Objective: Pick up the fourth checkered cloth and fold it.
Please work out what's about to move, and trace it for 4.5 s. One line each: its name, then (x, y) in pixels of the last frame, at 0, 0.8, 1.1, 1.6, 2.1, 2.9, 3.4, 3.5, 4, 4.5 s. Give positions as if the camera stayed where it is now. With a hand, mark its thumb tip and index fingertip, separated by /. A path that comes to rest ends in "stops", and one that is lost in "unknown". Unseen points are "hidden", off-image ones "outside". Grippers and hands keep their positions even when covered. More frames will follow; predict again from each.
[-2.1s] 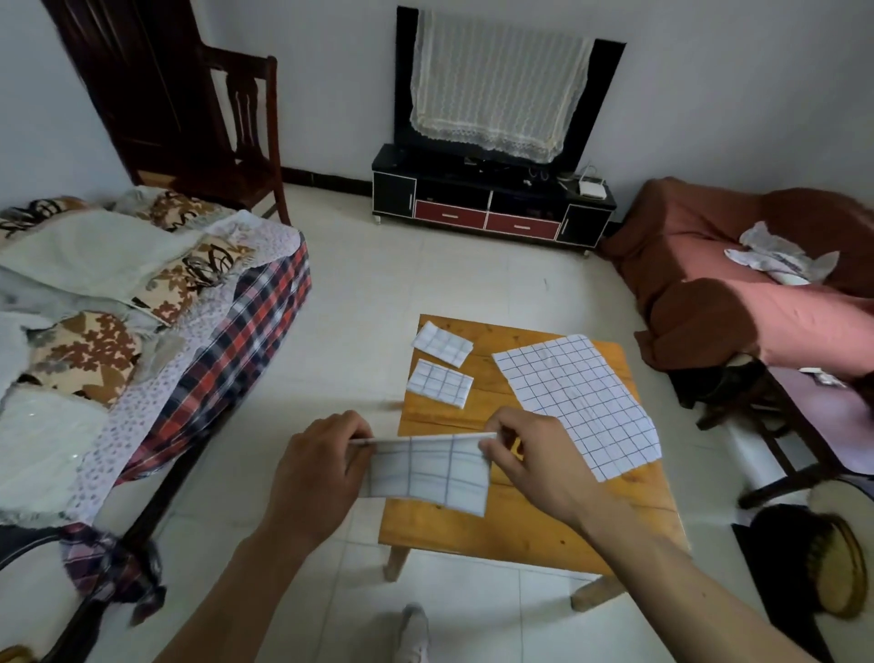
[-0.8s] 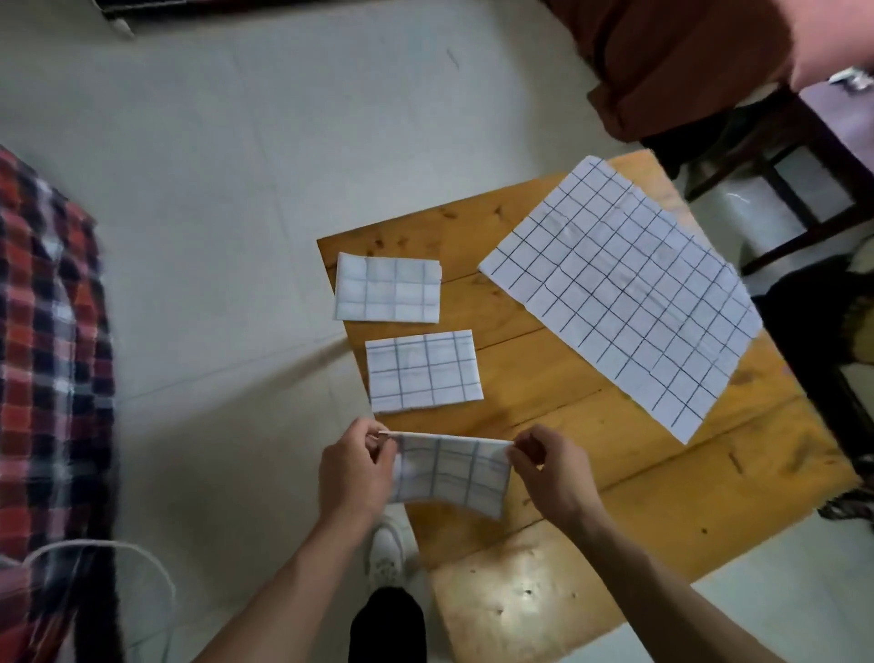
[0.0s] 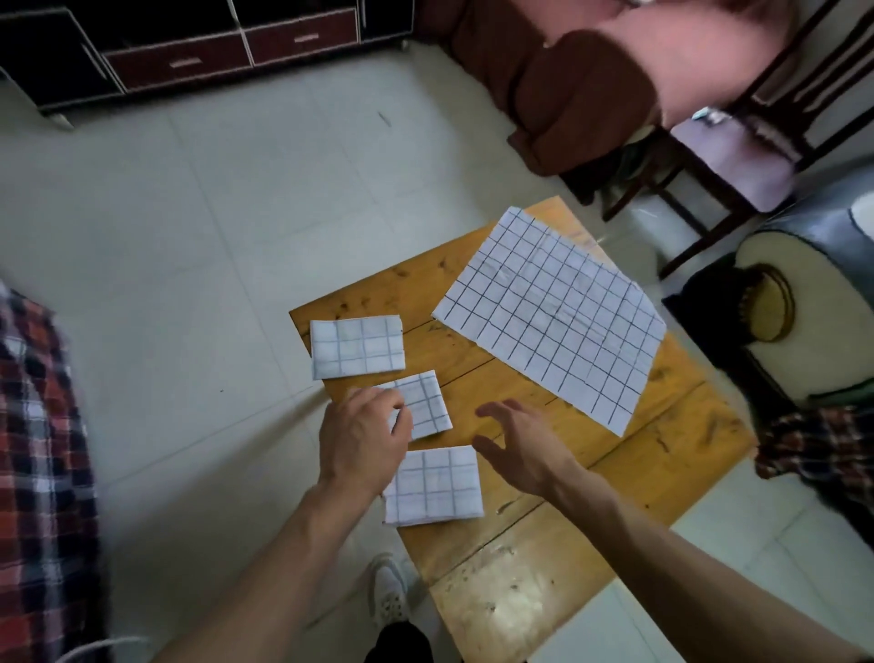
left hand: (407, 404)/(402, 406) (845, 524)/(796, 480) outside outside outside outside (815, 315)/(779, 317) (782, 342)/(749, 344) (688, 392)/(665, 393) (640, 406)/(615, 397)
right hand: (471, 433)/(475, 406) outside outside outside outside outside outside outside/(848, 247) (716, 307)/(691, 300) (667, 342)/(634, 322)

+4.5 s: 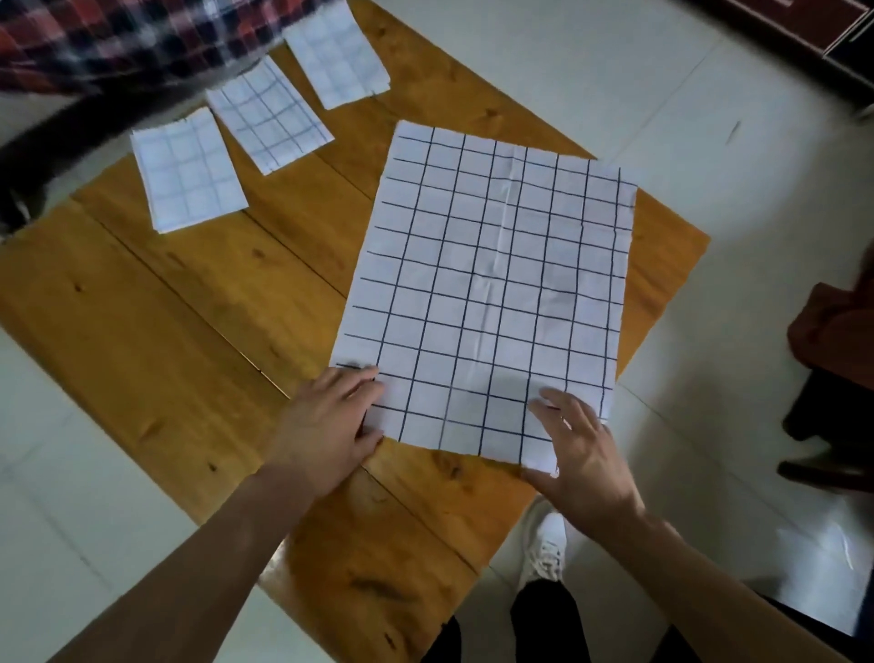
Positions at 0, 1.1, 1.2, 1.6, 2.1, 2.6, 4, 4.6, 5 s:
white checkered cloth: (488, 290) (475, 299) (472, 305) (473, 295) (481, 282) (476, 284) (469, 285) (470, 271) (470, 271)
left hand: (378, 437)/(381, 392) (377, 441)/(372, 451) (368, 449)/(365, 455) (348, 356)/(355, 357) (369, 234)/(376, 229) (386, 181)/(392, 180) (385, 184)/(366, 167) (420, 294)/(414, 275) (415, 336)/(407, 312)
right hand: (519, 475)/(532, 407) (584, 449)/(569, 443) (596, 450)/(587, 449) (625, 385)/(620, 382) (608, 266)/(615, 270) (589, 204)/(586, 207) (569, 190)/(574, 175) (527, 298)/(528, 268) (528, 324)/(534, 297)

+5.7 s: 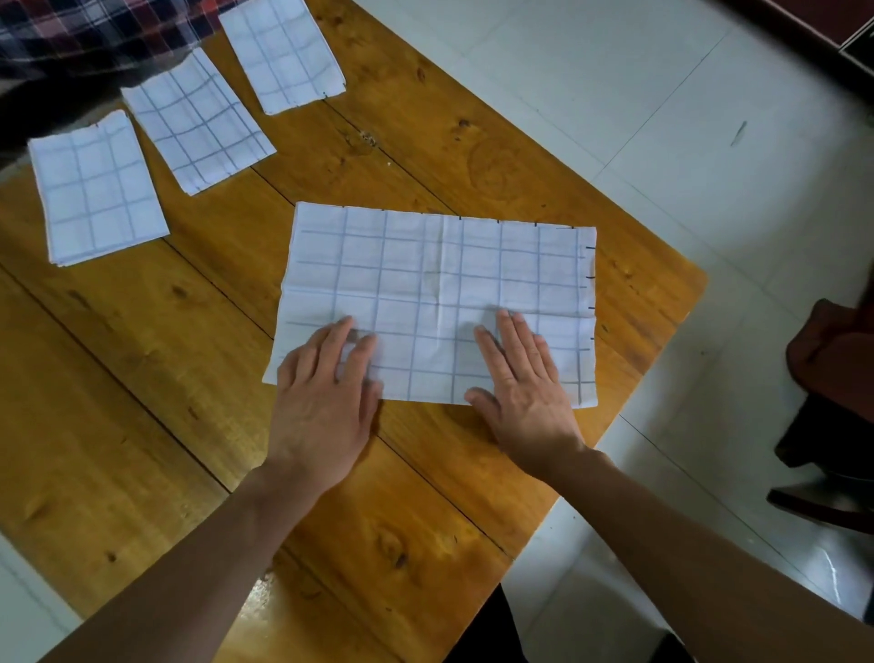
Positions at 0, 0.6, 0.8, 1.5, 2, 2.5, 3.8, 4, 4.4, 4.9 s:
white checkered cloth: (438, 303) (438, 303) (438, 303) (442, 319) (447, 316) (487, 334) (408, 351) (412, 350) (411, 307) (403, 300)
left hand: (372, 379)/(364, 342) (289, 397)/(306, 340) (328, 380)/(336, 341) (327, 441)/(345, 372) (349, 417)/(349, 412) (367, 455)/(373, 424) (314, 511)/(314, 455) (320, 478)/(318, 423) (316, 389)/(320, 381) (314, 340)/(314, 347)
right hand: (472, 383)/(485, 324) (593, 407)/(564, 336) (535, 382)/(517, 335) (538, 386)/(529, 329) (428, 455)/(430, 397) (495, 450)/(496, 450) (515, 441)/(506, 408) (509, 434)/(505, 404) (514, 367)/(512, 364) (491, 313)/(512, 286)

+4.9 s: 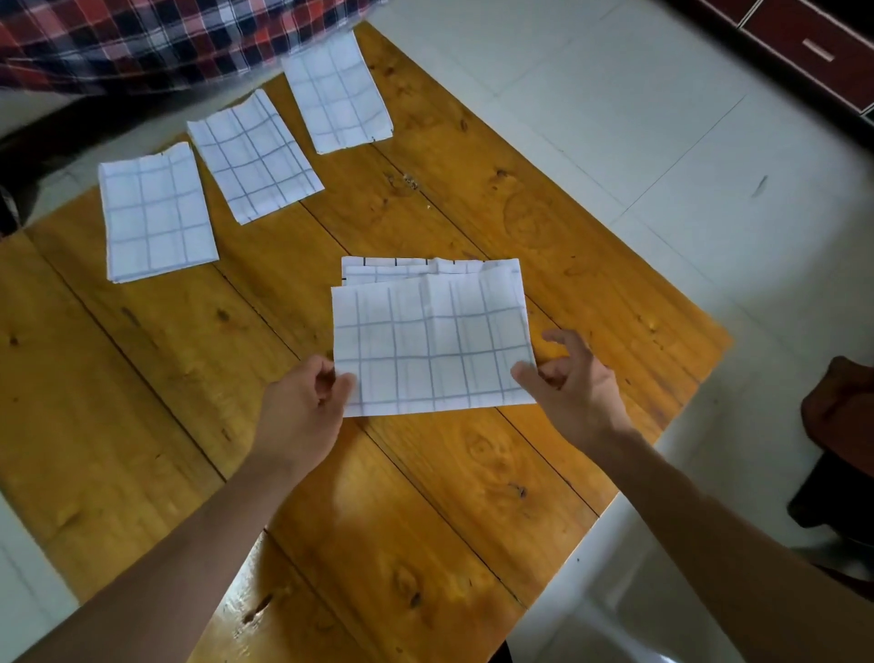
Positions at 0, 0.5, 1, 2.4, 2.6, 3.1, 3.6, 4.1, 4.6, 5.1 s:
left hand: (349, 374)/(347, 380) (377, 400)/(343, 351) (360, 369)/(331, 337) (361, 374)/(349, 356) (410, 375)/(401, 344) (426, 383)/(418, 330) (392, 387)/(386, 326) (392, 395)/(386, 356) (386, 437)/(386, 387) (371, 403)/(379, 394)
right hand: (520, 361)/(540, 335) (537, 383)/(546, 344) (538, 378)/(539, 382) (474, 381)/(485, 316) (476, 381)/(487, 311) (479, 392)/(497, 299) (515, 397)/(517, 269) (536, 373)/(518, 280) (467, 411)/(478, 359) (470, 413)/(478, 341)

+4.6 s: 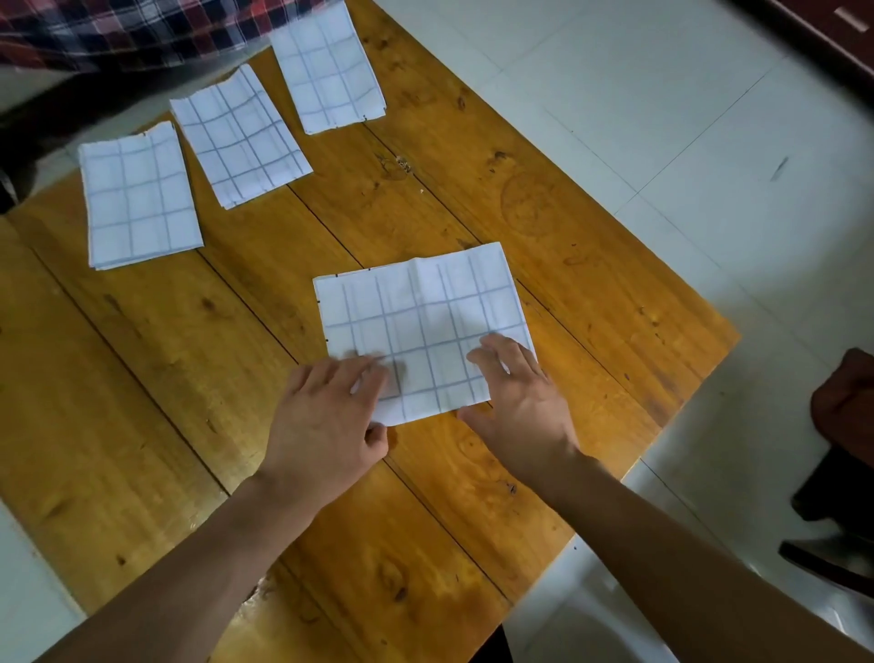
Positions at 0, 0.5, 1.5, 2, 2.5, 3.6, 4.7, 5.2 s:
white checkered cloth: (423, 332) (420, 322) (454, 416) (434, 461) (437, 471) (428, 412) stops
left hand: (374, 431)/(375, 380) (358, 397)/(366, 387) (370, 503)/(371, 491) (369, 577)/(391, 501) (354, 520)/(376, 490) (363, 435)/(341, 408) (373, 444)/(369, 438) (388, 450)/(386, 414)
right hand: (457, 406)/(470, 352) (460, 408)/(470, 334) (510, 480)/(491, 462) (529, 490)/(506, 467) (520, 486)/(507, 462) (511, 429)/(523, 399) (516, 430)/(522, 416) (436, 455)/(426, 408)

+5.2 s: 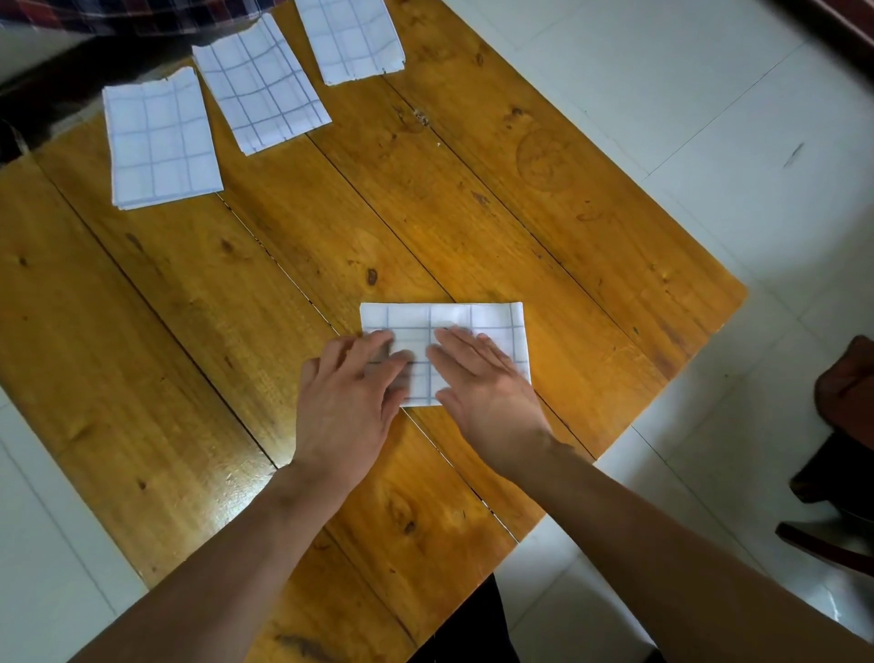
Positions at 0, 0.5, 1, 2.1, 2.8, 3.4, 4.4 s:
white checkered cloth: (444, 354) (444, 354) (444, 354) (444, 354) (443, 342) (435, 316) hidden
left hand: (400, 391)/(399, 357) (400, 382)/(385, 316) (463, 388)/(457, 326) (394, 406)/(401, 365) (383, 377)/(387, 367) (257, 257)/(262, 262) unknown
right hand: (446, 399)/(438, 353) (490, 384)/(505, 308) (489, 385)/(505, 307) (497, 399)/(502, 349) (512, 401)/(504, 364) (594, 320)/(603, 315) unknown

